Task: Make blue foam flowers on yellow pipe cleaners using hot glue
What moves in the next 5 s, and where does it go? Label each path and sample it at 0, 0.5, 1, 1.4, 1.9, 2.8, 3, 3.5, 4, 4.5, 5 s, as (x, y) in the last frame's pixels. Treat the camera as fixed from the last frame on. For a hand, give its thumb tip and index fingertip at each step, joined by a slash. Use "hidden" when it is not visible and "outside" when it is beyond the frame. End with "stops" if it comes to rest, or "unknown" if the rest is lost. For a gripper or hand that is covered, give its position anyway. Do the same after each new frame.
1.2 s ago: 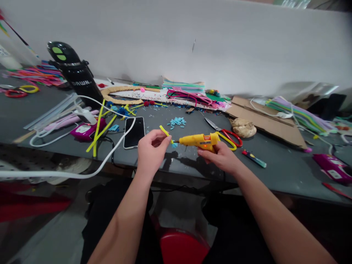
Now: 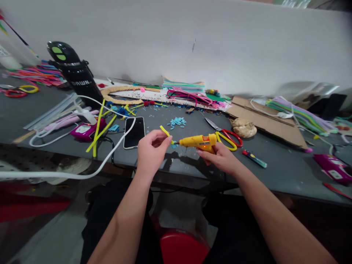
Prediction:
yellow hot glue gun: (202, 141) (202, 140) (205, 139) (209, 126) (205, 123) stops
right hand: (197, 153)/(199, 156) (198, 151)/(201, 156) (201, 150)/(202, 152) (206, 133)/(210, 134) (207, 123)/(206, 118) (182, 127)/(179, 124) (189, 141)/(186, 141) (190, 148)/(189, 150) (196, 151)/(192, 152) (196, 153)/(195, 155) (191, 156)/(195, 158)

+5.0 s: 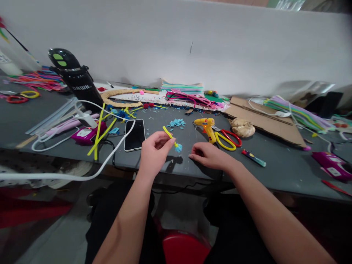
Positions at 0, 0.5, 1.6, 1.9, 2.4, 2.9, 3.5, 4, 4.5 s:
yellow pipe cleaner with blue foam flower: (172, 137) (173, 138) (178, 139) (178, 139) (179, 139) stops
left hand: (176, 140)/(173, 138) (177, 140)/(174, 139) (184, 144)/(181, 140) (183, 143)/(179, 139) (183, 143)/(180, 139) (185, 145)/(183, 140) (182, 142)/(180, 139) (185, 145)/(182, 141) (184, 144)/(182, 140)
right hand: (191, 156)/(195, 158) (190, 156)/(197, 157) (190, 149)/(190, 150) (189, 150)/(189, 151) (192, 151)/(191, 153) (193, 150)/(191, 153) (194, 148)/(194, 147) (190, 150)/(187, 146) (190, 151)/(188, 147)

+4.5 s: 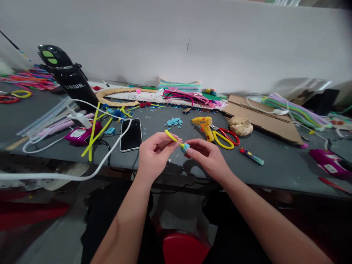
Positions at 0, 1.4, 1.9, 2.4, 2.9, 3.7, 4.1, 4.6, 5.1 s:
yellow pipe cleaner with blue foam flower: (176, 140) (175, 138) (177, 139) (178, 140) (176, 139) (173, 138) (161, 134) stops
left hand: (180, 144)/(178, 139) (179, 142)/(177, 138) (180, 145)/(180, 140) (182, 146)/(181, 141) (180, 144)/(178, 139) (177, 142)/(174, 137) (165, 137)/(162, 134) stops
right hand: (187, 151)/(185, 147) (190, 153)/(186, 150) (189, 153)/(187, 153) (190, 154)/(186, 155) (190, 150)/(190, 154) (190, 146)/(188, 149) (181, 132)/(179, 131) (175, 126)/(175, 125) (179, 130)/(176, 125)

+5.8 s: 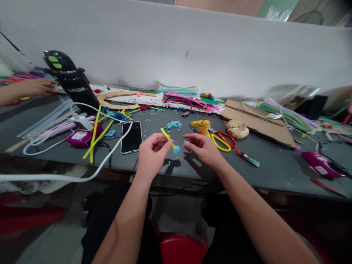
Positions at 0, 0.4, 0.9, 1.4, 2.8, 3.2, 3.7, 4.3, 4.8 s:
small blue foam petal: (184, 142) (186, 143) (184, 144) (181, 148) (180, 149) (180, 150) (180, 150) (179, 149) hidden
right hand: (185, 145)/(183, 140) (187, 144)/(186, 143) (184, 147)/(182, 140) (183, 148)/(184, 146) (183, 149)/(181, 148) (183, 150)/(181, 151) (184, 149)/(182, 150) (186, 151)/(179, 152) (184, 148)/(184, 153)

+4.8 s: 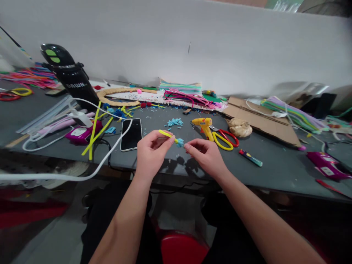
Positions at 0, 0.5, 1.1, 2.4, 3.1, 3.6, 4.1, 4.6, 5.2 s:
left hand: (175, 139)/(173, 138) (179, 141)/(178, 139) stops
right hand: (184, 146)/(185, 151) (184, 146)/(185, 149) (185, 144)/(187, 151) (187, 143)/(187, 139) (185, 147)/(185, 143) stops

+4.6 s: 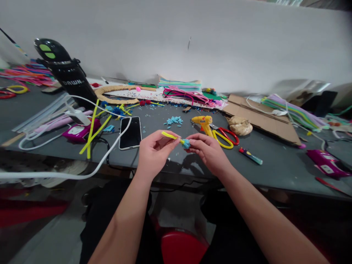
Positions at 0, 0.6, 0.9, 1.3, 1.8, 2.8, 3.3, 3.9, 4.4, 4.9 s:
yellow pipe cleaner with blue foam flower: (175, 138) (175, 136) (175, 136) (175, 136) (174, 136) (175, 136) (174, 138) (178, 144) (179, 144) (182, 146)
left hand: (181, 142)/(178, 138) (179, 140)/(177, 137) (178, 139)/(177, 137) (179, 140)/(177, 136) (178, 140)/(177, 136) (178, 139)/(176, 136) (171, 136)/(164, 127) (178, 145)/(181, 144) (181, 147)/(185, 149) (183, 151)/(188, 150)
right hand: (188, 141)/(187, 142) (185, 145)/(186, 142) (185, 146)/(186, 142) (185, 146)/(186, 142) (185, 147)/(186, 143) (184, 148)/(184, 138) (184, 147)/(183, 141) (190, 152)/(186, 134) (189, 147)/(186, 140) (190, 145)/(187, 140)

